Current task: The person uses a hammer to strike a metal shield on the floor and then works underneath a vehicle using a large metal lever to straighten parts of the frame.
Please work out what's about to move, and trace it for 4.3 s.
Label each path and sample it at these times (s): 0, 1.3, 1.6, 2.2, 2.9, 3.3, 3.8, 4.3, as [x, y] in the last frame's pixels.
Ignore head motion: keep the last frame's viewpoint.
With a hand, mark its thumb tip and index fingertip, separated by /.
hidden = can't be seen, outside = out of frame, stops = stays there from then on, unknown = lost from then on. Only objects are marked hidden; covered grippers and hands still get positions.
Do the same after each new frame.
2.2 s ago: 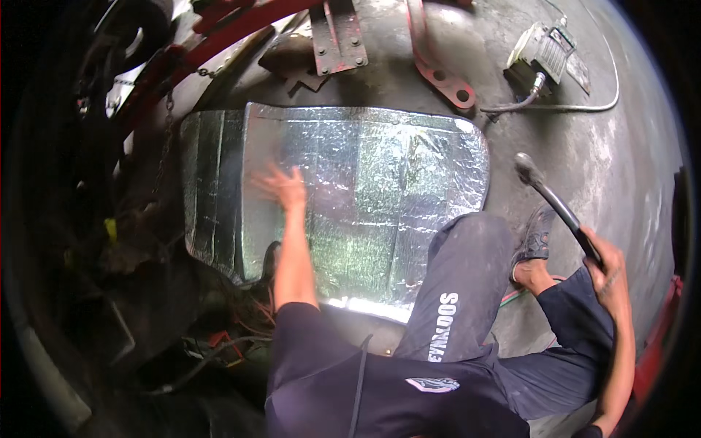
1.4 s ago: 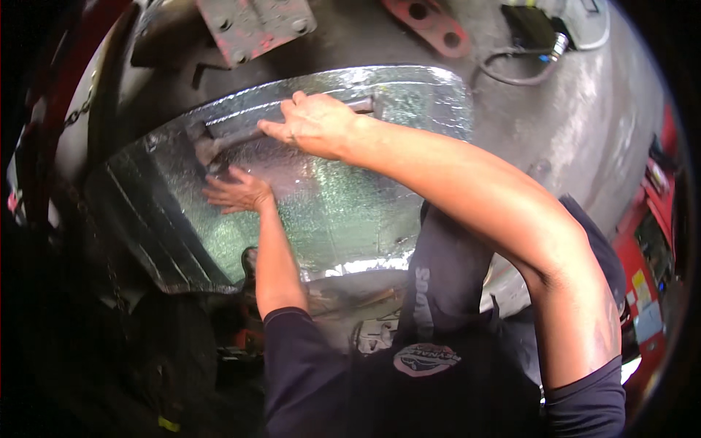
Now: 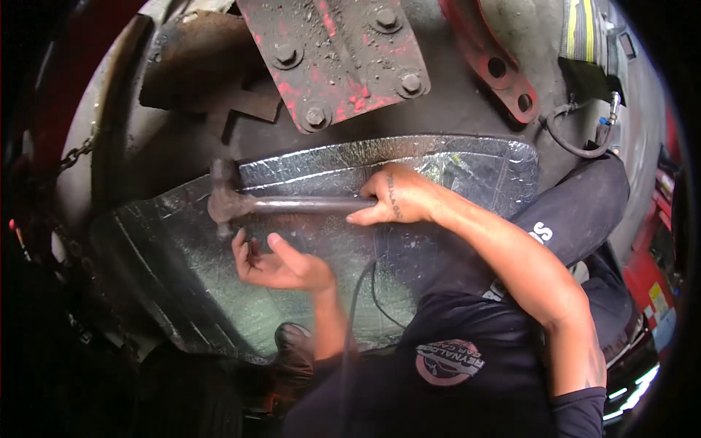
long-handled ball-peen hammer: [305, 205] [342, 188] [359, 197] hidden hidden hidden hidden hidden
left hand: [276, 234]/[244, 240] outside/[220, 431] outside [146, 437]/outside unknown
right hand: [357, 223]/[378, 204] [369, 227]/[388, 206] [382, 245]/[392, 231] outside unknown

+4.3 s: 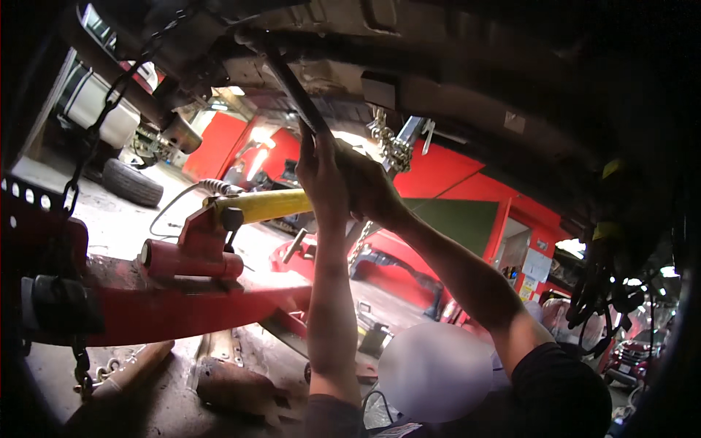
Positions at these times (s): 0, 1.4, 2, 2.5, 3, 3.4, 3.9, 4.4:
long-handled ball-peen hammer: [298, 96] [317, 84] [338, 63] [342, 85] [339, 67] [352, 64] [350, 88] [334, 112]
left hand: [324, 135]/[310, 119] [353, 119]/[335, 109] [370, 103]/[354, 83] [371, 115]/[356, 98] [372, 97]/[357, 81] [384, 96]/[362, 74] [378, 124]/[370, 114] [344, 132]/[362, 135]
right hand: [337, 165]/[330, 162] [359, 157]/[356, 148] [377, 133]/[368, 142] [387, 138]/[376, 154] [384, 121]/[375, 140] [400, 120]/[387, 137] [385, 155]/[381, 162] [375, 175]/[370, 174]

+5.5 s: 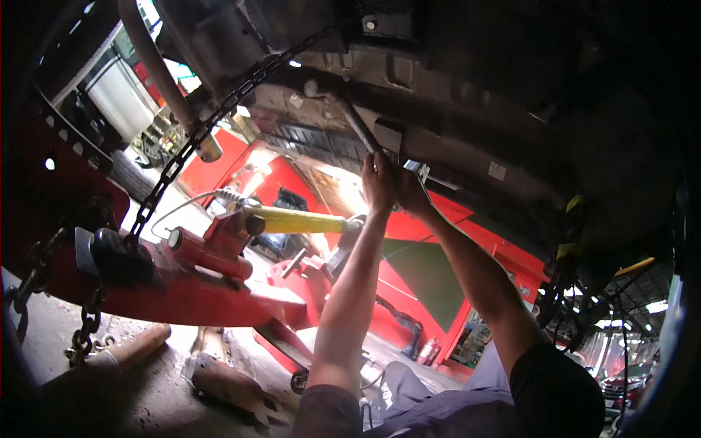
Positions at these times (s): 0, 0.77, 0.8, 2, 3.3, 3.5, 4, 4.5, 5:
long-handled ball-peen hammer: [359, 126] [341, 124] [345, 120] [340, 120] [325, 130] [345, 119] [342, 127] [333, 128] [324, 133]
left hand: [374, 154]/[375, 154] [368, 152]/[369, 151] [370, 149]/[372, 148] [359, 139]/[357, 142] [354, 153]/[353, 158] [365, 149]/[362, 152] [367, 159]/[365, 158] [364, 157]/[364, 156] [355, 160]/[357, 161]
right hand: [378, 178]/[377, 172] [370, 177]/[370, 162] [371, 174]/[371, 162] [360, 166]/[361, 171] [354, 179]/[352, 168] [365, 175]/[365, 175] [369, 184]/[364, 176] [371, 179]/[365, 180] [360, 183]/[359, 179]

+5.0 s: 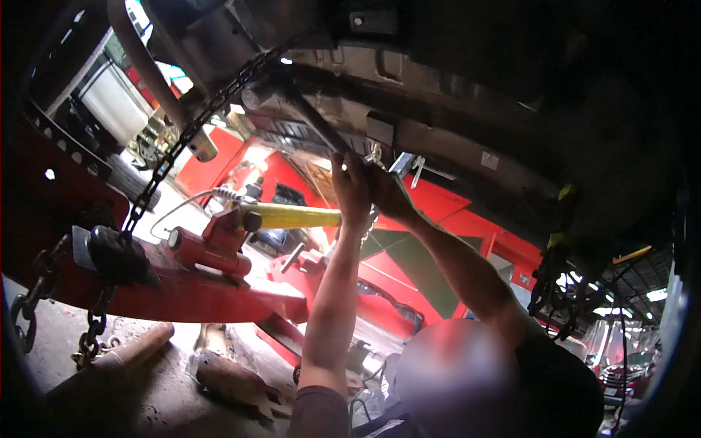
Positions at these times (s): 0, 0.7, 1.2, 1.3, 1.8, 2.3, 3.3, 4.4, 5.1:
long-handled ball-peen hammer: [321, 126] [342, 106] [340, 112] [342, 120] [347, 107] [344, 128] [331, 141] [345, 185] [321, 215]
left hand: [352, 152]/[354, 154] [362, 136]/[360, 139] [367, 143]/[365, 145] [365, 144]/[361, 148] [369, 138]/[366, 143] [371, 154]/[371, 160] [362, 154]/[369, 161] [376, 200]/[383, 203] [351, 222]/[356, 220]
right hand: [358, 175]/[357, 171] [365, 162]/[364, 161] [368, 170]/[370, 169] [362, 169]/[363, 177] [369, 168]/[366, 161] [382, 188]/[375, 183] [379, 181]/[382, 174] [394, 224]/[389, 211] [406, 289]/[403, 267]

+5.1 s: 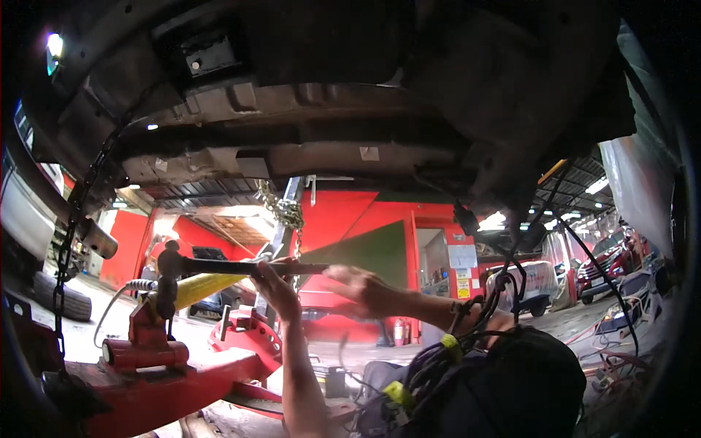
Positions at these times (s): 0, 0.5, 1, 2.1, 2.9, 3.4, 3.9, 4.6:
long-handled ball-peen hammer: [230, 267] [210, 271] [219, 273] [218, 278] [209, 280] stops
black wiring harness with yellow tape: [449, 350] [449, 350] [470, 351] [555, 176] [553, 180] [562, 171] [596, 184] [449, 160]
left hand: [259, 263]/[265, 259] [235, 273]/[238, 269] [244, 277]/[241, 270] [239, 279]/[234, 271] [232, 279]/[225, 272] [231, 278]/[227, 271] [234, 279]/[236, 274] [242, 284]/[247, 277]
right hand: [340, 306]/[327, 286] [535, 278]/[536, 276] [481, 368]/[454, 346] [569, 172]/[566, 165] [563, 178]/[562, 162] [571, 164]/[588, 137] [590, 197]/[596, 175] [463, 187]/[446, 165]

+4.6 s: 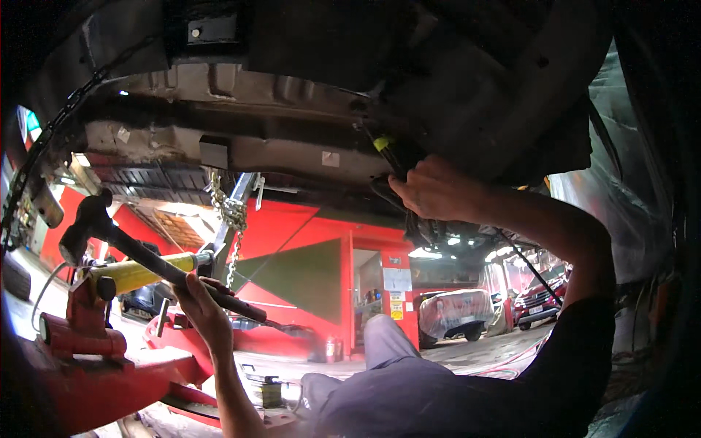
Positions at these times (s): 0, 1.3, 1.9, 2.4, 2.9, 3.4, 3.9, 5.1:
long-handled ball-peen hammer: [156, 263] [152, 264] [143, 273] [156, 263] [152, 262] [146, 266] [144, 268] [147, 257]
black wiring harness with yellow tape: [405, 175] [399, 175] [405, 204] [401, 201] [400, 186] [382, 169] [385, 165] [394, 155]
right hand: [416, 201]/[401, 180] [424, 176]/[423, 169] [424, 203]/[401, 187] [407, 201]/[365, 220] [404, 165]/[364, 173] [392, 148]/[348, 144] [392, 152]/[378, 144] [371, 148]/[364, 143]

